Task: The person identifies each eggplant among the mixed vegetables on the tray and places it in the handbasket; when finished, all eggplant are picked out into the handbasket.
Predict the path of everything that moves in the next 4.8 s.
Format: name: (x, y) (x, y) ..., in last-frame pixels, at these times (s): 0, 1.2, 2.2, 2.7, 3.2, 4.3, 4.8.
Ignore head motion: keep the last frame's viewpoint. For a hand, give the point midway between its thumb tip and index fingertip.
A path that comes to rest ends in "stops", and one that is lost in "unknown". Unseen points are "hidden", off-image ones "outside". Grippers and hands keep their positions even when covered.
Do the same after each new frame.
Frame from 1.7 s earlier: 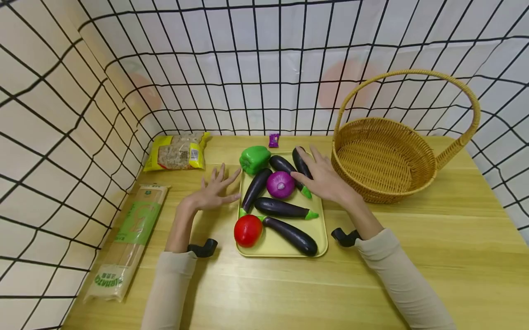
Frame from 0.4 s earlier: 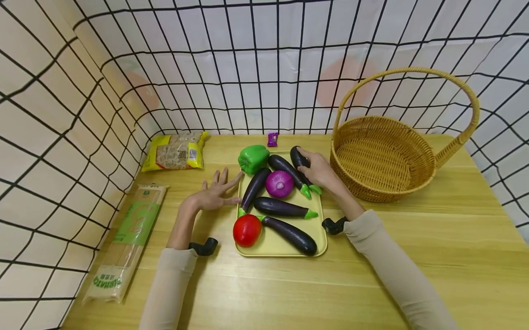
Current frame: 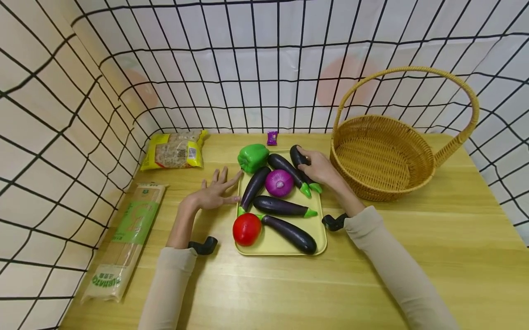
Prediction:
dark purple eggplant: (303, 165) (374, 144) (384, 147) (385, 146) (384, 152) stops
right hand: (301, 156) (359, 135) (376, 138) (377, 136) (376, 132) (289, 152) (282, 158)

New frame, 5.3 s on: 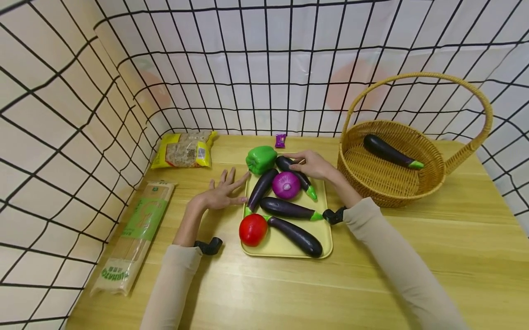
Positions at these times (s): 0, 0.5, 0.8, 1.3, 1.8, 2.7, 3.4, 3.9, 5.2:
dark purple eggplant: (297, 174) (300, 170) (306, 158) (342, 145) (380, 152) (381, 159) (378, 160) (377, 159) (375, 163)
right hand: (290, 161) (292, 156) (300, 142) (332, 129) (366, 139) (368, 147) (365, 150) (365, 150) (317, 176)

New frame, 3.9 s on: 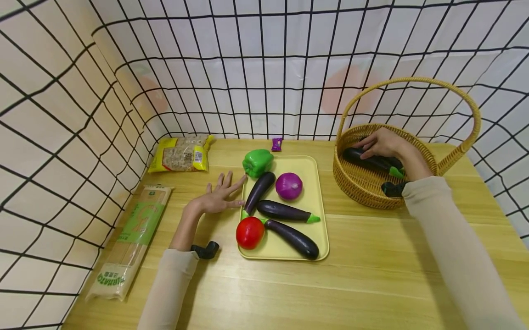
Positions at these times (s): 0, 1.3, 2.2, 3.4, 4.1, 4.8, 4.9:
dark purple eggplant: (286, 212) (286, 212) (284, 210) (297, 191) (352, 146) (372, 157) (372, 159)
right hand: (360, 152) (314, 178) (277, 209) (292, 187) (346, 140) (363, 148) (362, 150)

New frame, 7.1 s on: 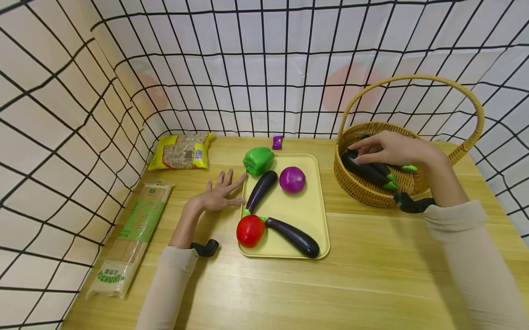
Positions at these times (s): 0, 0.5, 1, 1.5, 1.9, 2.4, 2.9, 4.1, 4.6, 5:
dark purple eggplant: (293, 236) (293, 236) (293, 236) (292, 234) (294, 233) (304, 222) (323, 187) (389, 150) stops
right hand: (354, 156) (314, 203) (297, 228) (294, 232) (296, 229) (306, 217) (329, 184) (391, 144) (394, 147) (397, 147)

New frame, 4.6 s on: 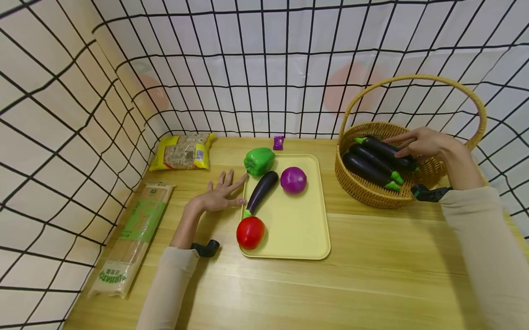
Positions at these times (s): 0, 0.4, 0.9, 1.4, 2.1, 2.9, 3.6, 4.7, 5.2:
dark purple eggplant: (388, 152) (388, 152) (386, 157) (381, 160) (387, 166) stops
dark purple eggplant: (262, 192) (262, 192) (262, 192) (262, 192) (262, 192) (262, 192) (260, 194) (259, 183) (307, 148)
right hand: (396, 147) (398, 147) (395, 150) (385, 154) (387, 155) (281, 187) (262, 197) (264, 183) (312, 149)

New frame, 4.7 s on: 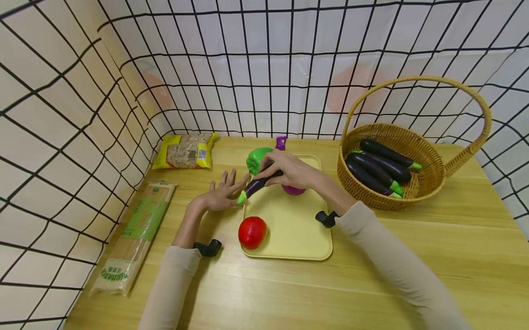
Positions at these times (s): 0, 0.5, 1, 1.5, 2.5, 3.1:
dark purple eggplant: (261, 182) (309, 148) (359, 138) (385, 150) (383, 151) (381, 152)
right hand: (266, 183) (315, 149) (362, 139) (385, 146) (376, 146) (374, 146)

